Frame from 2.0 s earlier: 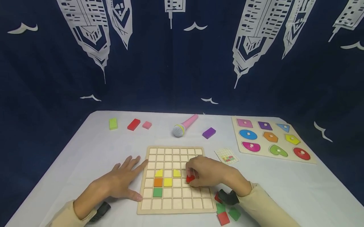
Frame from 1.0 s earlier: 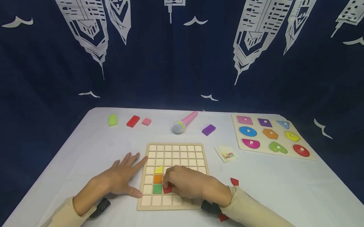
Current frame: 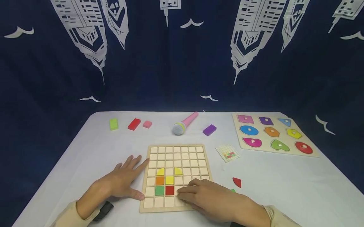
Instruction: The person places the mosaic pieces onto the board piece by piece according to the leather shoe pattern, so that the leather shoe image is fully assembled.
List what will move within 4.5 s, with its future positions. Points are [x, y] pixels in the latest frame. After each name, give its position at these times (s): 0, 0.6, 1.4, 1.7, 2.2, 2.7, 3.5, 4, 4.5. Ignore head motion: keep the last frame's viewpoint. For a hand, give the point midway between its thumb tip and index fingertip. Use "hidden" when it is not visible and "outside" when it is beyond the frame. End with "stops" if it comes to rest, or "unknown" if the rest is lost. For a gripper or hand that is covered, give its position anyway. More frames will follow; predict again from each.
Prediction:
red square tile: hidden hidden [222, 194] [222, 194] [224, 194] [214, 191] [182, 192] [179, 190] [179, 190]
right hand: [189, 201] [223, 212] [225, 198] [226, 195] [228, 196] [218, 195] [188, 193] [185, 193] [182, 192]

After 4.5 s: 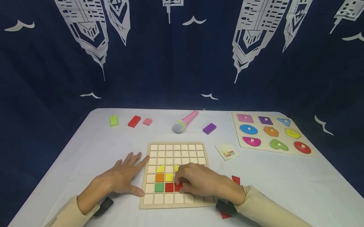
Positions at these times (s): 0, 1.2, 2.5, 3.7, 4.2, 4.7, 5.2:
bright green square tile: hidden hidden [238, 190] [188, 185] stops
right hand: [182, 190] [227, 189] [238, 192] [192, 187] [190, 190] [196, 194] [221, 212]

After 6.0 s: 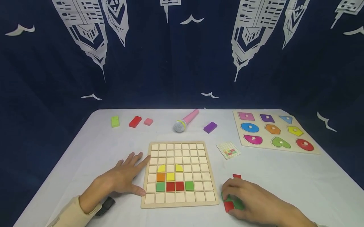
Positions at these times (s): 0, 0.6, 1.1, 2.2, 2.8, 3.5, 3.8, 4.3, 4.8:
green square tile: [229, 198] [226, 194] [223, 190] [198, 187] stops
green square tile: [239, 205] [239, 205] [239, 205] [239, 205] [239, 205] [239, 205] [239, 205] [240, 206] [213, 184]
right hand: [229, 211] [231, 197] [228, 194] [200, 189] [205, 187] [233, 193] [241, 207] [241, 209] [215, 188]

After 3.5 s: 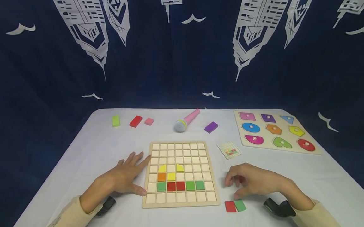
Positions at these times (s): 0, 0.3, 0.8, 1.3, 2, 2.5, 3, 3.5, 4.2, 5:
green square tile: [240, 206] [240, 206] [241, 206] [214, 184] [180, 176] stops
red square tile: [230, 207] [230, 207] [230, 207] [230, 207] [230, 207] [230, 207] [230, 207] [230, 207] [228, 204] [194, 177]
right hand: [234, 193] [242, 207] [242, 209] [217, 188] [184, 180] [185, 180] [196, 190] [223, 196] [231, 204] [202, 180]

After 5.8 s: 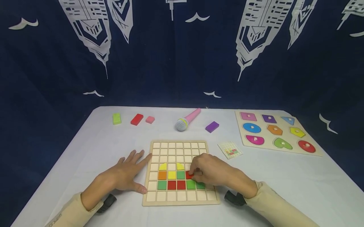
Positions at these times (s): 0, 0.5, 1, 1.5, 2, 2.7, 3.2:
red quarter-circle tile: hidden hidden [238, 178] [236, 174] [212, 170] [197, 174] hidden
right hand: [195, 177] [203, 176] [239, 178] [238, 178] [216, 171] [199, 173] unknown

